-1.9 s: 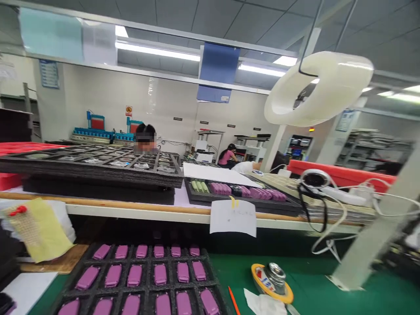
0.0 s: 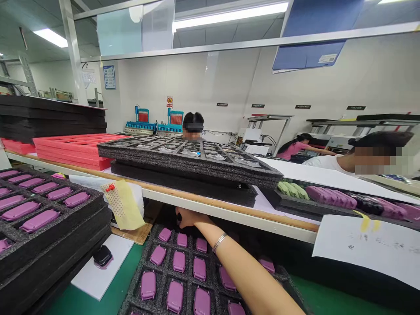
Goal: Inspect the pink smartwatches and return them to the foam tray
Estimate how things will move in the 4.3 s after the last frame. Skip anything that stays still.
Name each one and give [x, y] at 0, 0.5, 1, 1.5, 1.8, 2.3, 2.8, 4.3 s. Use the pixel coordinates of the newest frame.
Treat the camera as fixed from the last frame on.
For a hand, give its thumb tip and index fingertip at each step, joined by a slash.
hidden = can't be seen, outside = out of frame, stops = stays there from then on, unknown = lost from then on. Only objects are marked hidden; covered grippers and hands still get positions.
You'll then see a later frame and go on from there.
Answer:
stack of pink smartwatches: [179, 217] [167, 213] [224, 285] outside outside outside outside outside
pink smartwatch: hidden hidden [234, 289] outside outside outside outside outside
right hand: [173, 222]/[173, 215] [163, 216]/[164, 210] [220, 309]/[216, 267] outside/[277, 312] outside/[284, 309] outside/[292, 294] outside/[282, 288] outside/[277, 268]

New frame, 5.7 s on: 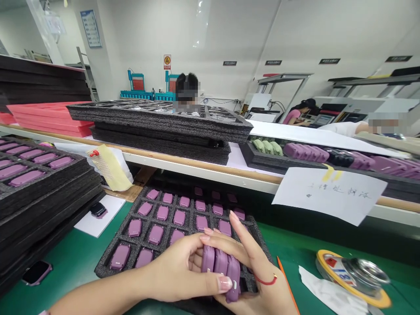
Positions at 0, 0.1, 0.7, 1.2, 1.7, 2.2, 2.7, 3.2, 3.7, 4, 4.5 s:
stack of pink smartwatches: [218, 264] [215, 266] [221, 295] [220, 287] [220, 274] [200, 259] [195, 261] [193, 266] [191, 263] [191, 262] [193, 265]
pink smartwatch: [233, 276] [229, 275] [237, 295] [236, 289] [236, 273] [216, 262] [215, 260] [213, 269] [210, 265] [210, 265] [214, 267]
clear protective screen film: hidden hidden hidden hidden hidden hidden [245, 207] [340, 238] [212, 219] [251, 199] hidden
left hand: [241, 291]/[237, 263] [245, 302]/[244, 272] outside/[249, 271] [233, 309]/[248, 272] outside/[235, 236] [217, 237]/[224, 241] [208, 230]/[225, 245] [210, 237]/[224, 251] [204, 227]/[222, 262] [207, 232]/[224, 249] [206, 231]/[225, 252]
right hand: [209, 269]/[231, 218] [206, 274]/[228, 219] [252, 247]/[230, 206] [245, 257]/[209, 216] [201, 282]/[223, 206] [215, 272]/[219, 262] [259, 245]/[253, 221] [309, 298]/[346, 248] [203, 277]/[208, 236] [251, 256]/[267, 210] unknown

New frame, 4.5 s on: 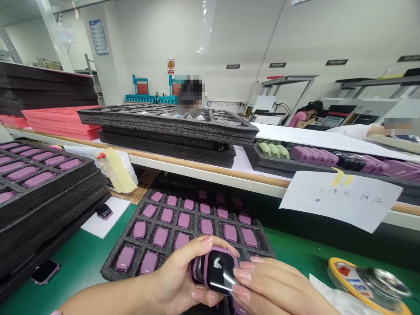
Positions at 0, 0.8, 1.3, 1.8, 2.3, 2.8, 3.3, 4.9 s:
stack of pink smartwatches: [199, 269] [202, 261] [203, 272] [203, 263] [203, 255] [205, 259] [209, 268] [207, 265]
pink smartwatch: [221, 271] [227, 269] [202, 208] [186, 191] stops
left hand: [213, 235]/[231, 256] [217, 235]/[224, 252] [214, 254]/[217, 262] unknown

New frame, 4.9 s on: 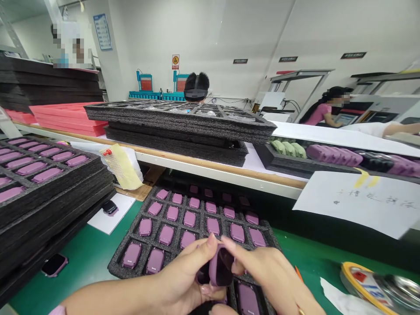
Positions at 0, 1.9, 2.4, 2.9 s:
stack of pink smartwatches: [219, 267] hidden hidden [229, 267]

